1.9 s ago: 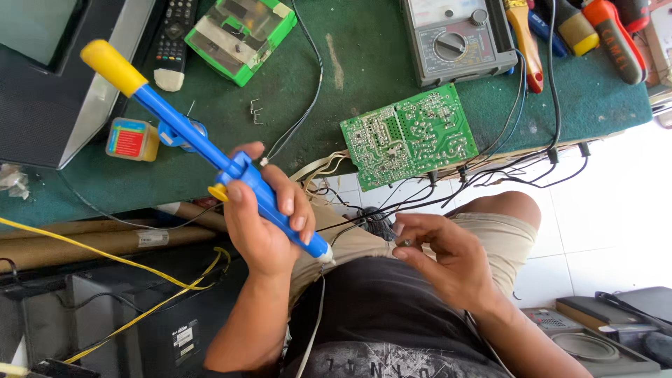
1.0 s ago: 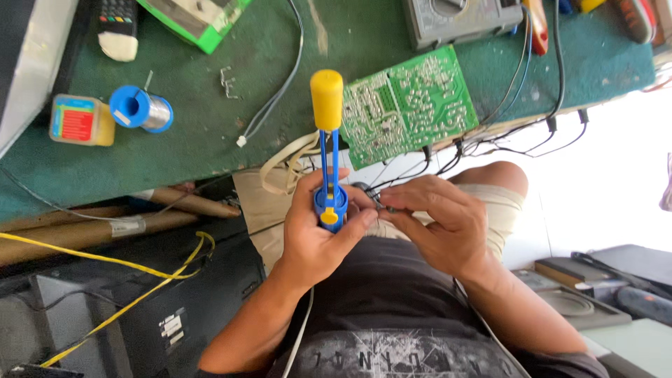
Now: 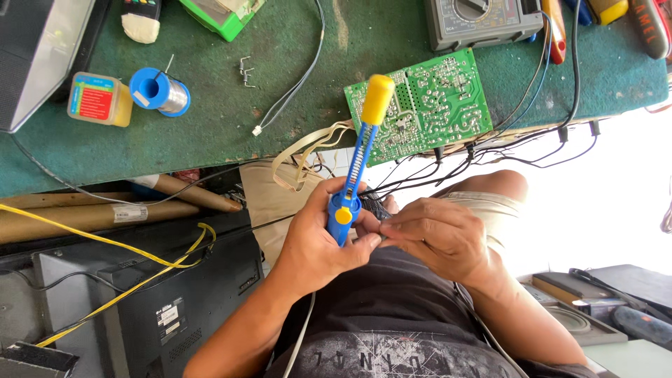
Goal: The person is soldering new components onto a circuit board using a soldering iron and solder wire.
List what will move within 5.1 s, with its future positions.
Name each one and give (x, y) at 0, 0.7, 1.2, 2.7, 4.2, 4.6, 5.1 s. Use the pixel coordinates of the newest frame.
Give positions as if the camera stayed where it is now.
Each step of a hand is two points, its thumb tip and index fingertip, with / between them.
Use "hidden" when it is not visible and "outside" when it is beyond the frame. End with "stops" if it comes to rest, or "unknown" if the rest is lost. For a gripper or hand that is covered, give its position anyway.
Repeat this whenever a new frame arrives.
blue and yellow desoldering pump: (345, 202) (351, 213) (340, 198) (350, 220) (337, 209) (333, 207) (314, 195)
small dark pump nozzle tip: hidden hidden (388, 224) hidden (378, 232) (377, 226) (351, 220)
left hand: (378, 244)/(363, 192) (379, 257)/(378, 204) (371, 230)/(367, 185) (385, 253)/(382, 203) (370, 230)/(362, 200) (366, 224)/(362, 197) (356, 233)/(349, 199)
right hand: (383, 239)/(387, 236) (392, 256)/(392, 254) (388, 232)/(393, 221) (395, 253)/(390, 248) (389, 232)/(383, 223) (386, 237)/(387, 227) (383, 251)/(377, 233)

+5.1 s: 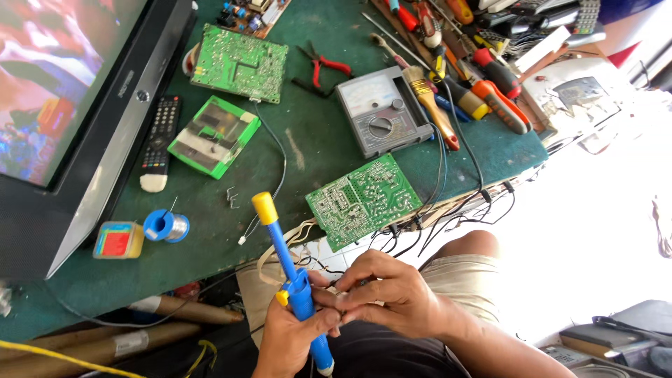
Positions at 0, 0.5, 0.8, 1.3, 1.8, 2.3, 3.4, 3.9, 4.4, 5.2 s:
blue and yellow desoldering pump: (296, 283) (269, 294) (257, 306) (241, 302) (282, 284) (280, 279) (297, 268) (288, 267) (272, 266) (284, 265)
small dark pump nozzle tip: (330, 300) (313, 300) (303, 307) (289, 301) hidden hidden hidden hidden (327, 280) (333, 290)
large orange-handled pliers: (494, 99) (494, 99) (494, 99) (490, 87) (541, 58) (466, 246) (406, 261) (404, 251) (401, 248) (395, 266)
left hand: (337, 311)/(328, 282) (310, 303)/(300, 290) (303, 306)/(289, 299) (287, 304)/(269, 292) (327, 296)/(313, 280) (327, 295)/(314, 280) (341, 293)/(327, 280) (334, 288)/(315, 274) (319, 280)/(303, 273) (329, 292)/(313, 280)
right hand: (348, 318)/(341, 303) (327, 137)/(327, 126) (305, 91)/(338, 63) (474, 83)/(503, 96) (560, 83)/(551, 94) (478, 280)/(445, 265) (421, 256)/(422, 261) (422, 248)/(419, 251) (407, 239)/(418, 248) (398, 260)/(406, 248)

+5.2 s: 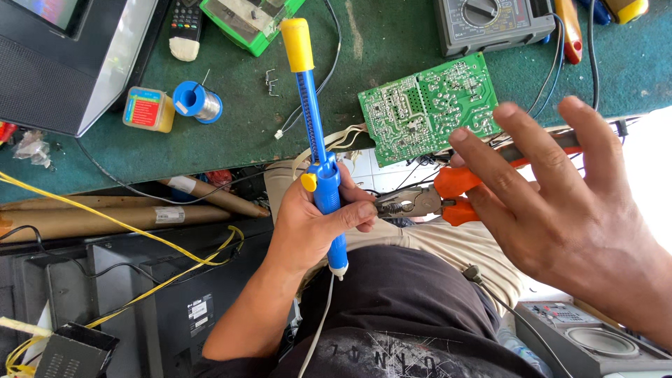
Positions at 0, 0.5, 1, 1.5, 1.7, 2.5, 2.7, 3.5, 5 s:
blue and yellow desoldering pump: (323, 170) (327, 170) (299, 182) (303, 179) (300, 181) (292, 207) (292, 201) (292, 198) (272, 195)
small dark pump nozzle tip: (375, 208) (378, 210) (371, 201) (372, 198) (372, 198) (367, 206) (368, 202) (371, 202) (332, 211)
large orange-handled pliers: (452, 196) (457, 204) (458, 193) (455, 190) (455, 194) (455, 201) (456, 199) (459, 200) outside
left hand: (370, 210)/(354, 193) (374, 209)/(361, 200) (366, 207)/(332, 183) (366, 204)/(335, 182) (366, 205)/(332, 182) (362, 211)/(324, 197) (363, 208)/(326, 192) (364, 209)/(325, 194) (331, 214)/(300, 199)
right hand: (466, 190)/(481, 178) (479, 183)/(502, 198) (478, 178)/(503, 179) (489, 172)/(489, 170) (496, 172)/(502, 193) (474, 190)/(504, 203) (471, 189)/(510, 205) (491, 180)/(505, 194) (669, 67)/outside

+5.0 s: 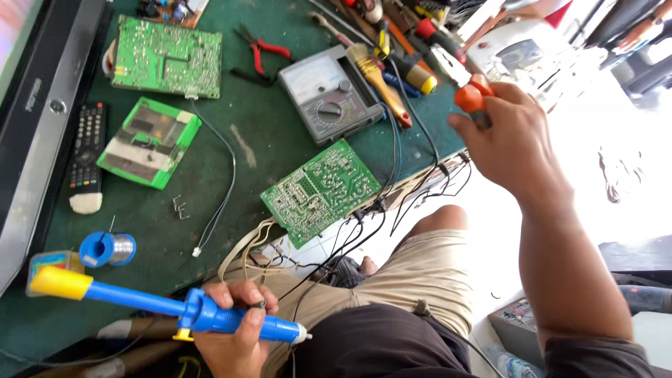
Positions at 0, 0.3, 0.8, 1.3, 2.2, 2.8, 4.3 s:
blue and yellow desoldering pump: (195, 312) (217, 295) (266, 289) (269, 280) (231, 291) (239, 278) (245, 284)
small dark pump nozzle tip: (260, 305) (278, 290) (318, 291) hidden hidden hidden (303, 288)
large orange-handled pliers: (470, 92) (454, 85) (451, 92) stops
thin metal tweezers: hidden hidden hidden hidden (417, 123) (393, 228) (329, 256)
left hand: (260, 308)/(227, 304) (275, 293)/(247, 292) (313, 294)/(294, 291) (320, 297)/(296, 279) (281, 289)/(270, 286) (296, 281)/(276, 278) (301, 293)/(281, 288)
right hand: (455, 119)/(487, 133) (444, 106)/(460, 104) (329, 292)/(316, 280) (336, 297)/(325, 268) (427, 140)/(433, 125) (371, 243)/(375, 241) (324, 265)/(321, 265)

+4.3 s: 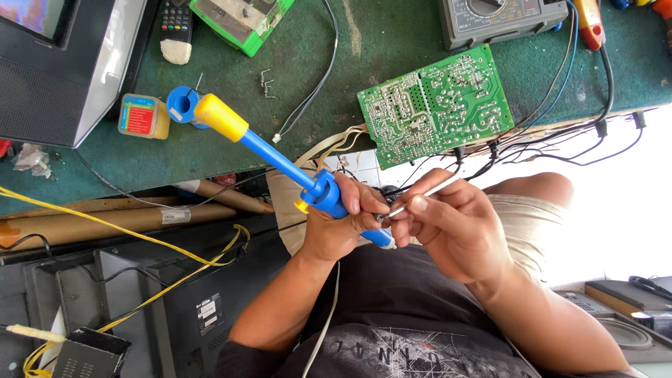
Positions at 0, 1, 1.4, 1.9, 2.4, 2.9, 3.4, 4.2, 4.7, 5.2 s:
blue and yellow desoldering pump: (320, 192) (318, 198) (319, 192) (292, 196) (306, 182) (373, 201) (191, 194) (214, 186) (214, 219) (226, 168)
small dark pump nozzle tip: (379, 217) (385, 219) (377, 216) (370, 204) (364, 192) (379, 208) (394, 222) (391, 227) (393, 223) (393, 231)
thin metal tweezers: (425, 195) (443, 204) (433, 196) (640, 99) (616, 32) hidden hidden (611, 52) stops
left hand: (377, 222)/(355, 209) (378, 222)/(353, 213) (373, 218)/(354, 208) (349, 209)/(325, 201) (357, 196)/(340, 192) (417, 237)/(395, 221) (157, 232)/(225, 178) (178, 222)/(250, 172) (183, 266)/(254, 203) (190, 195)/(248, 151)
right hand: (416, 203)/(412, 201) (420, 212)/(419, 207) (422, 204)/(422, 207) (608, 110)/(593, 105) (623, 44)/(635, 29) (422, 243)/(416, 224) (402, 231)/(403, 222) (405, 230)/(397, 222) (403, 229)/(399, 216) (402, 237)/(398, 227)

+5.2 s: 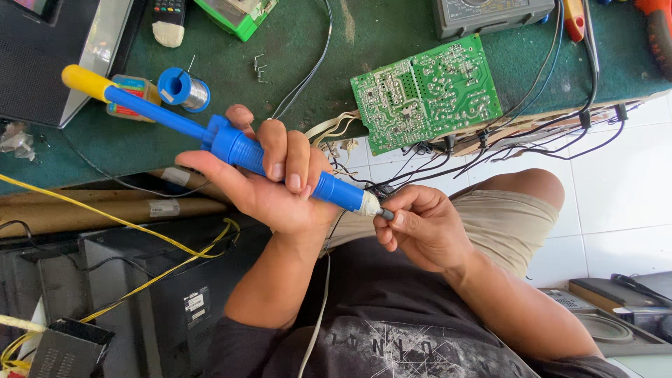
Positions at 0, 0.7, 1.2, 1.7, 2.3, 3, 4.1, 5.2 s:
blue and yellow desoldering pump: (223, 140) (208, 161) (207, 159) (393, 229) (348, 167) (359, 17) (344, 17) (344, 17)
small dark pump nozzle tip: (386, 214) (383, 215) (329, 217) (270, 219) hidden hidden (289, 140) (289, 140)
green circuit board with beige wires: (425, 93) (425, 93) (425, 93) (425, 93) (425, 93) (457, 114) (499, 166) (405, 159)
left hand: (186, 166)/(245, 121) (172, 205)/(220, 127) (168, 203)/(238, 133) (405, 295)/(400, 196) (368, 207)/(345, 150) (362, 53)/(358, 10) (515, 233)/(499, 120) (383, 149)/(384, 123)
right hand: (395, 220)/(391, 210) (392, 218)/(386, 208) (403, 196)/(396, 191) outside/(630, 149) (573, 127)/(557, 33) (453, 175)/(478, 35) (499, 132)/(479, 105) (398, 227)/(415, 98)

